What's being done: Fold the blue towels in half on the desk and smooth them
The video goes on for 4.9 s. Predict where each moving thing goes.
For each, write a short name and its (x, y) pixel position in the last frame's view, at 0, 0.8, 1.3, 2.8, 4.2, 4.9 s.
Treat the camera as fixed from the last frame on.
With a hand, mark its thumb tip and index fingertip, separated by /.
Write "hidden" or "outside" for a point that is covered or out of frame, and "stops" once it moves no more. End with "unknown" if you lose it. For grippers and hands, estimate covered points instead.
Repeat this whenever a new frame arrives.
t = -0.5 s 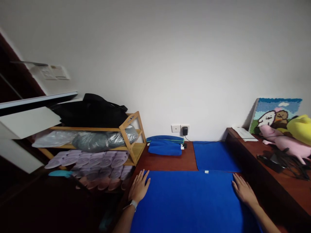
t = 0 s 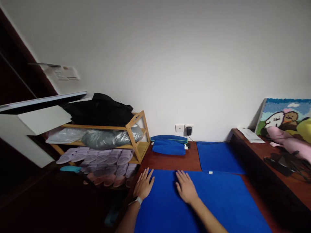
left hand: (153, 177)/(152, 169) (153, 177)/(152, 169) (153, 177)/(153, 169) (148, 213)/(149, 197) stops
right hand: (179, 182)/(178, 172) (236, 185)/(235, 177) (181, 181)/(180, 171) (211, 219)/(209, 201) (257, 210)/(250, 195) (214, 187)/(212, 177)

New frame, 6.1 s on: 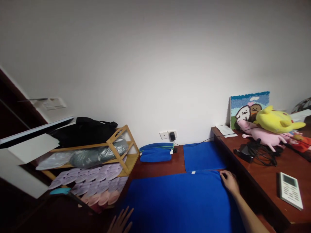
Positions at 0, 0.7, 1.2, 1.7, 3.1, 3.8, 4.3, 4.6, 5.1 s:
blue towel with white tag: (180, 202) (181, 203) (178, 208) (146, 215) (129, 232) outside outside (166, 230) (161, 218)
right hand: (221, 173)/(220, 173) (221, 172)/(220, 173) (221, 175)/(221, 176) (157, 167)/(157, 165) (138, 181)/(142, 178) (191, 179)/(191, 170) (225, 170)/(223, 162) (173, 159)/(175, 156) (174, 207)/(172, 205)

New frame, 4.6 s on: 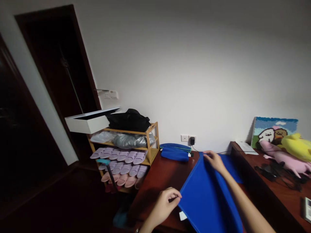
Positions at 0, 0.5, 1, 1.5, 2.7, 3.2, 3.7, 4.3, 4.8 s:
blue towel with white tag: (207, 197) (184, 204) (185, 200) (177, 199) (200, 190) (199, 193) (190, 193) (181, 199) (177, 192)
left hand: (181, 198)/(182, 198) (160, 208)/(158, 208) (158, 216)/(156, 212) unknown
right hand: (204, 154)/(203, 154) (195, 197)/(192, 196) (173, 175)/(172, 172) (185, 167)/(185, 168) (249, 175)/(244, 171) (250, 182)/(248, 179) (214, 163)/(214, 163) (186, 210)/(189, 201) (192, 185)/(192, 177)

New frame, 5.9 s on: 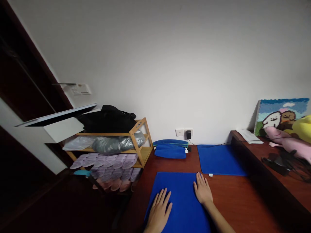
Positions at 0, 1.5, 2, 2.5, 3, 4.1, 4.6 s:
left hand: (170, 202)/(172, 189) (178, 173)/(179, 167) (163, 168)/(169, 163) (167, 186)/(166, 178) (195, 200)/(194, 187) (191, 220)/(190, 200) (164, 223)/(161, 205)
right hand: (194, 181)/(197, 173) (194, 182)/(197, 173) (194, 182)/(197, 174) (194, 182)/(197, 173) (196, 200)/(198, 188) (199, 224)/(201, 208) (200, 224)/(202, 207)

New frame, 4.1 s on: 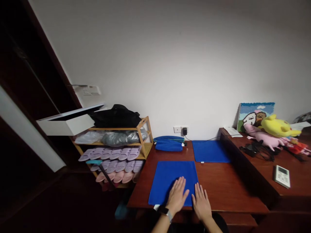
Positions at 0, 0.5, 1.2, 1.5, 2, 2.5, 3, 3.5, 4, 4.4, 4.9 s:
left hand: (186, 190)/(185, 178) (166, 196)/(163, 185) (156, 202)/(154, 189) (190, 192)/(190, 180) (195, 191)/(196, 181) (196, 193)/(197, 182) (192, 165)/(192, 162) (171, 166)/(170, 160) (168, 164)/(166, 158) (189, 171)/(189, 164) (163, 169)/(159, 164)
right hand: (192, 196)/(194, 186) (193, 195)/(195, 185) (193, 209)/(194, 196) (192, 208)/(195, 196) (192, 170)/(193, 165) (190, 167)/(193, 162) (191, 171)/(191, 164) (189, 169)/(193, 163) stops

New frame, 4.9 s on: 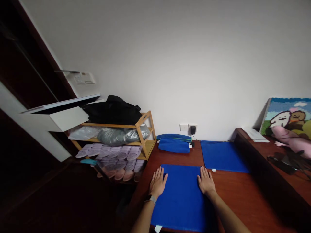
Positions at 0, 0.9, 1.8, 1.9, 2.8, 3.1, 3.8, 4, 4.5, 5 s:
left hand: (166, 175)/(162, 168) (165, 189)/(161, 178) (167, 208)/(164, 193) (160, 209)/(158, 194) (194, 222)/(192, 202) (167, 212)/(165, 197) (173, 204)/(171, 192) (195, 181)/(194, 170) (177, 172)/(175, 164) (168, 171)/(165, 163)
right hand: (199, 176)/(201, 168) (201, 190)/(204, 180) (202, 206)/(205, 193) (202, 206)/(206, 193) (203, 229)/(206, 211) (203, 202)/(205, 190) (197, 173)/(201, 166) (197, 174)/(201, 167) (197, 174)/(201, 167) (197, 177)/(202, 169)

